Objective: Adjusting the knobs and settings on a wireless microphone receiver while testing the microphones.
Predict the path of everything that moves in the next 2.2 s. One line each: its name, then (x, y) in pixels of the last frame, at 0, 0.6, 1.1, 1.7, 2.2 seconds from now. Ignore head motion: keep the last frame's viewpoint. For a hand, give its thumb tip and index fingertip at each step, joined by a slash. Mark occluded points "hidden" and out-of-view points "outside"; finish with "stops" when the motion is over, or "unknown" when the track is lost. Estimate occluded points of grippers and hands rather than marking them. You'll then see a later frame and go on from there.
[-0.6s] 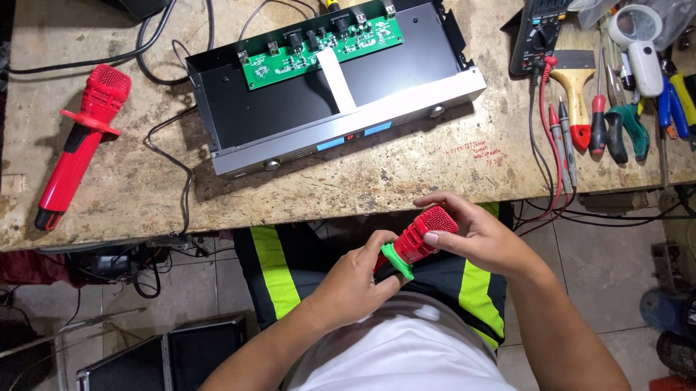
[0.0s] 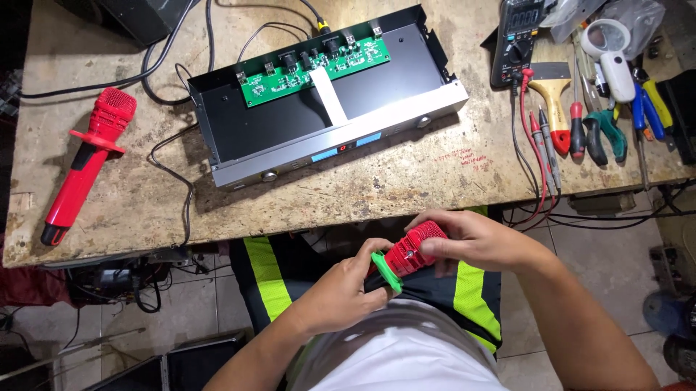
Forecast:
red microphone with green ring: (398, 262) (396, 262) (384, 231) (273, 244) (236, 216)
left hand: (394, 292)/(396, 255) (392, 291)/(395, 254) (388, 258)/(388, 216) (293, 261)/(271, 218) (260, 217)/(247, 182)
right hand: (424, 252)/(405, 230) (434, 268)/(413, 246) (420, 224)/(401, 204) (314, 183)/(294, 131) (308, 137)/(281, 95)

